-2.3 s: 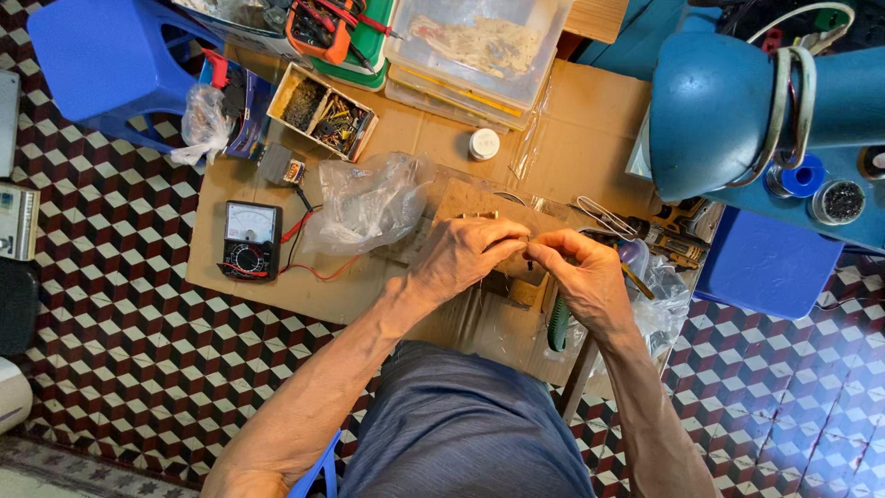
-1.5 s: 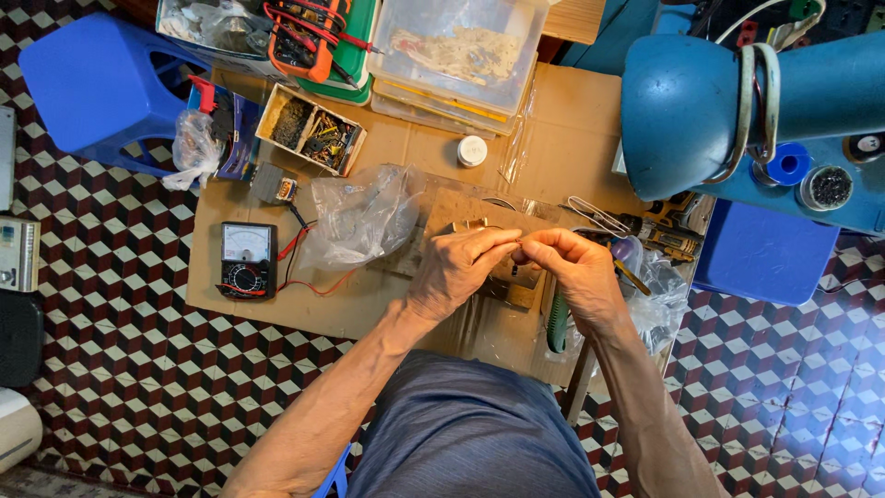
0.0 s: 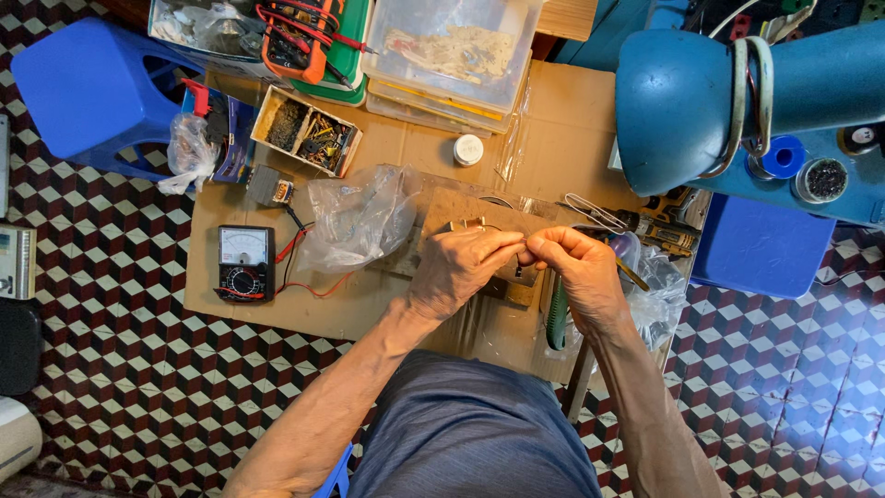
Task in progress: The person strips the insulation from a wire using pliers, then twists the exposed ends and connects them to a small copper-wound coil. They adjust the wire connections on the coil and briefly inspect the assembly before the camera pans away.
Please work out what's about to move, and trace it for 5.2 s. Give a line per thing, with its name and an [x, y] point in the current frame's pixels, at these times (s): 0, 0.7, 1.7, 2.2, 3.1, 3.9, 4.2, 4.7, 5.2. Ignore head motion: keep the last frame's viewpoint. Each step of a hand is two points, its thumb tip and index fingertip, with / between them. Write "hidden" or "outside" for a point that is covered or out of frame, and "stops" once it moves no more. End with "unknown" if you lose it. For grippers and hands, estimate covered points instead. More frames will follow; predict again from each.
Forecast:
small copper-wound coil with wire leads: [467, 228] [467, 228] [467, 228] [467, 228] [472, 235] [476, 233] [477, 236] [506, 243] [508, 255]
left hand: [515, 251]/[516, 236] [511, 245]/[511, 237] [503, 237]/[509, 234] [499, 233]/[506, 228] [468, 261]/[470, 208] [484, 248]/[479, 205] [488, 251]/[479, 212] [510, 258]/[504, 219] [512, 264]/[507, 226]
right hand: [538, 240]/[527, 245] [540, 243]/[534, 245] [529, 243]/[529, 246] [527, 239]/[523, 240] [532, 237]/[527, 238] [551, 230]/[545, 228] [548, 261]/[553, 250] [519, 265]/[521, 260] [549, 271]/[542, 265]

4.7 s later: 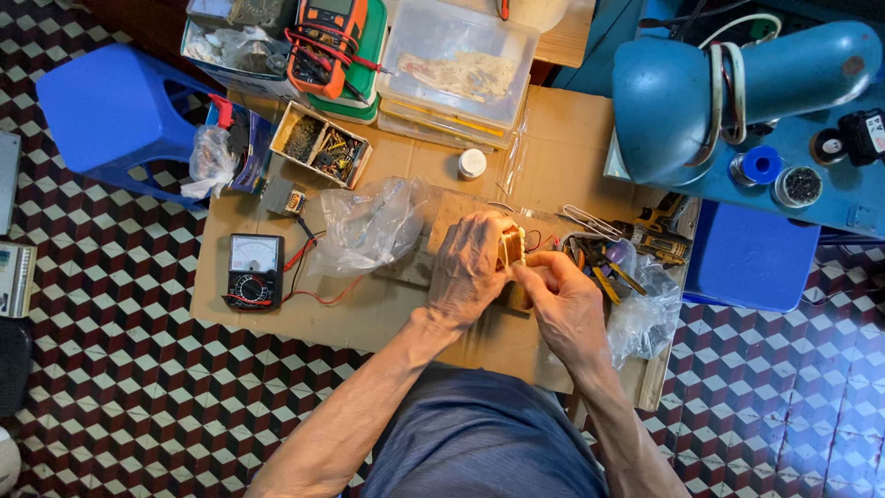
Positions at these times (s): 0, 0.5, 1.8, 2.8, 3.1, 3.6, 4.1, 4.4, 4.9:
small copper-wound coil with wire leads: [509, 248] [511, 259] [531, 276] [528, 276] [522, 271] [504, 241] [487, 222] [475, 229] [457, 215]
left hand: [512, 265]/[507, 225] [514, 271]/[510, 233] [527, 280]/[531, 242] [534, 281]/[534, 255] [528, 267]/[531, 245] [510, 240]/[511, 220] [489, 218]/[487, 203] [476, 224]/[476, 210] [457, 206]/[458, 190]
right hand: [521, 271]/[522, 268] [550, 273]/[543, 270] [562, 315]/[550, 309] [575, 309]/[560, 293] [575, 272]/[554, 262] [561, 235]/[538, 233] [581, 242]/[559, 252] [525, 303]/[530, 301] [569, 335]/[562, 335]

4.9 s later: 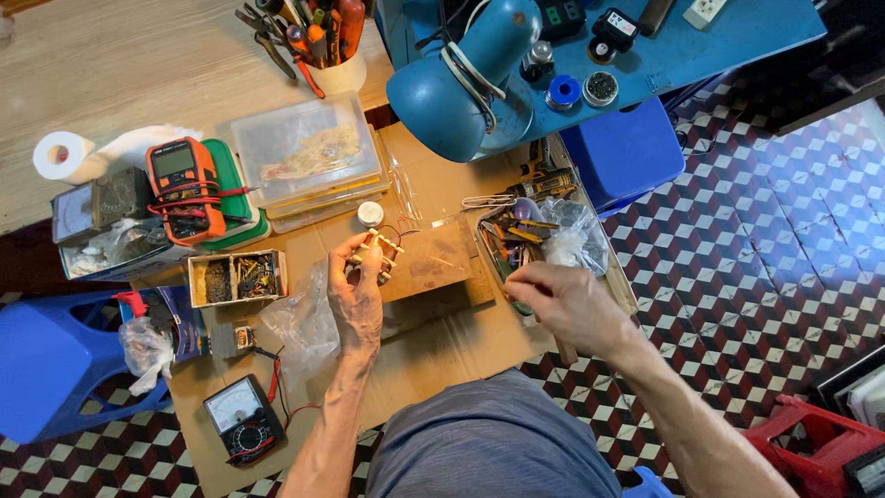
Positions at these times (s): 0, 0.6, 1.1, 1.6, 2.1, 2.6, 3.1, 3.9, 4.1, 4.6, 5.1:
small copper-wound coil with wire leads: [378, 257] [400, 262] [417, 262] [413, 250] [424, 264] [440, 277] [437, 279] [435, 280] stops
left hand: [373, 250]/[367, 238] [388, 251]/[388, 242] [407, 252]/[408, 240] [391, 253]/[397, 233] [408, 262]/[416, 242] [420, 269]/[433, 257] [409, 267]/[427, 256] [420, 264]/[432, 254] [417, 267]/[422, 254] [427, 274]/[419, 260] [424, 277]/[415, 262]
right hand: [519, 291]/[516, 295] [534, 215]/[527, 229] [385, 369]/[378, 357] [485, 383]/[496, 369] [482, 249]/[471, 225] [468, 258]/[466, 254] [472, 265]/[467, 256] [474, 258]/[471, 241] [489, 255]/[488, 230] [454, 267]/[440, 258] [452, 270]/[439, 262]

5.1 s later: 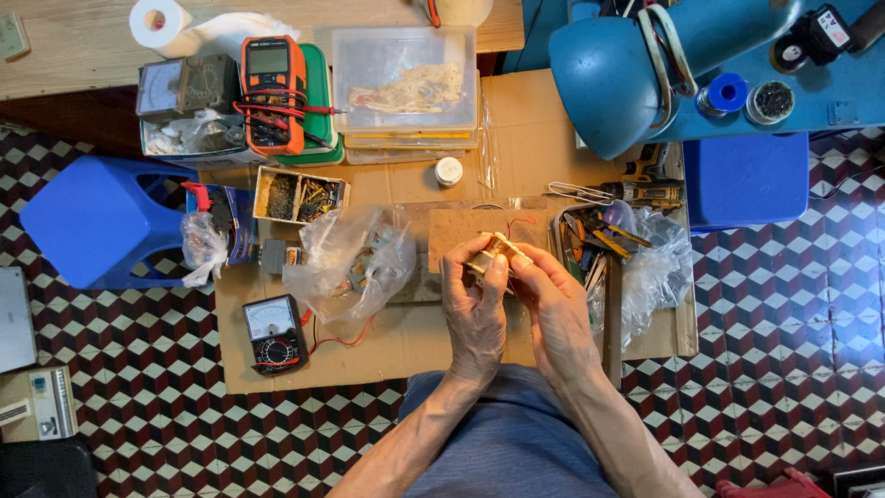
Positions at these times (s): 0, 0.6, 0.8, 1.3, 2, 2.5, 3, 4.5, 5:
small copper-wound coil with wire leads: [498, 261] [495, 258] [494, 261] [501, 262] [502, 260] [501, 263] [508, 262] [516, 286] [538, 316]
left hand: [495, 262]/[488, 242] [489, 248]/[486, 240] [485, 244]/[485, 241] [496, 245]/[492, 240] [499, 249]/[492, 240] [496, 255]/[484, 241] [504, 259]/[488, 244] [531, 300]/[509, 261] [533, 343]/[526, 284]
right hand: [523, 262]/[509, 247] [513, 261]/[506, 244] [510, 262]/[504, 245] [520, 260]/[515, 243] [523, 258]/[517, 238] [524, 260]/[513, 242] [527, 259]/[520, 238] [523, 231]/[531, 232] [524, 208]/[521, 206]

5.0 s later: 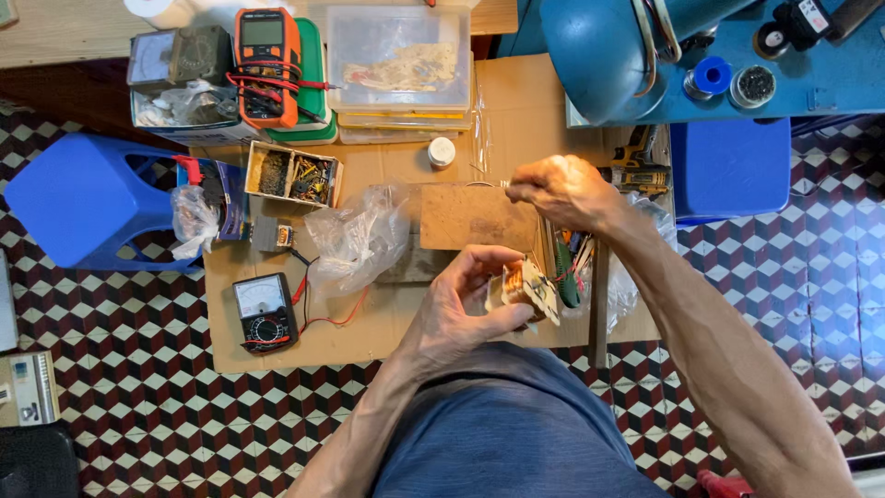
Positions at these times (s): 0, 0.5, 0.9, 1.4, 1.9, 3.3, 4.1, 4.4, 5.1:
small copper-wound coil with wire leads: [527, 290] [477, 244] [474, 217] [483, 224] [482, 234] [502, 228] [505, 239] stops
left hand: [521, 316]/[515, 260] [458, 230]/[462, 218] [473, 207]/[462, 192] [496, 219]/[474, 192] [482, 220]/[477, 208] [491, 220]/[484, 209] [500, 229]/[498, 219] [497, 235]/[493, 226] [499, 236]/[489, 228]
right hand: [515, 190]/[512, 189] [590, 257]/[584, 268] [597, 294]/[587, 307] [520, 243]/[527, 210] [510, 239]/[519, 231] [533, 226]/[536, 207] [533, 234]/[529, 222] [531, 236]/[525, 226] [524, 236]/[516, 225]

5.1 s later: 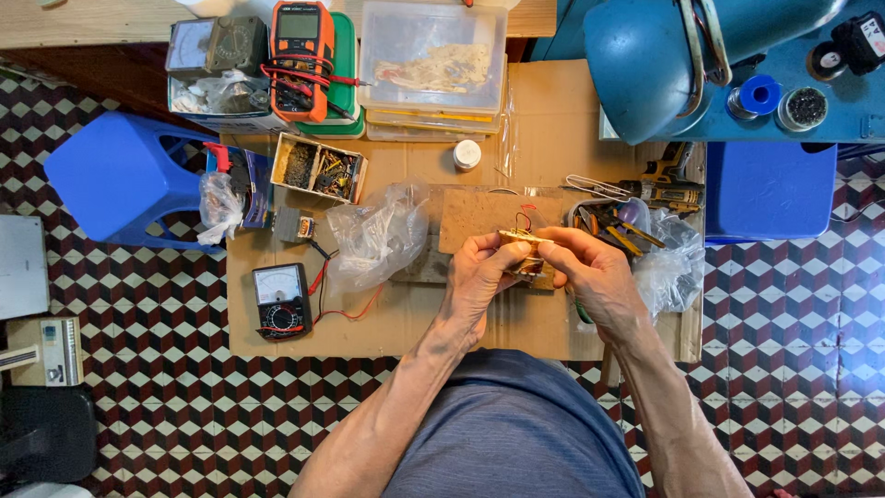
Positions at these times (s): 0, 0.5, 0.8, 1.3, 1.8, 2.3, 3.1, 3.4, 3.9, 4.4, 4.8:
small copper-wound coil with wire leads: [523, 255] [525, 254] [530, 258] [531, 251] [528, 251] [522, 238] [511, 267] [509, 256] [501, 245] [509, 246] [506, 249]
left hand: [519, 246]/[509, 235] [519, 245]/[507, 238] [526, 248]/[512, 241] [519, 241]/[514, 235] [522, 240]/[520, 235] [528, 260]/[500, 226] [515, 293]/[490, 249] [501, 266]/[491, 237] [492, 240]/[483, 231] [495, 234]/[494, 213] [499, 237]/[502, 227]
right hand: [546, 247]/[538, 235] [544, 248]/[537, 239] [546, 250]/[543, 243] [548, 241]/[543, 232] [552, 239]/[546, 234] [554, 261]/[565, 216] [540, 303]/[546, 236] [540, 281]/[536, 238] [531, 247]/[527, 249] [535, 237]/[534, 242] [530, 238]/[532, 244]

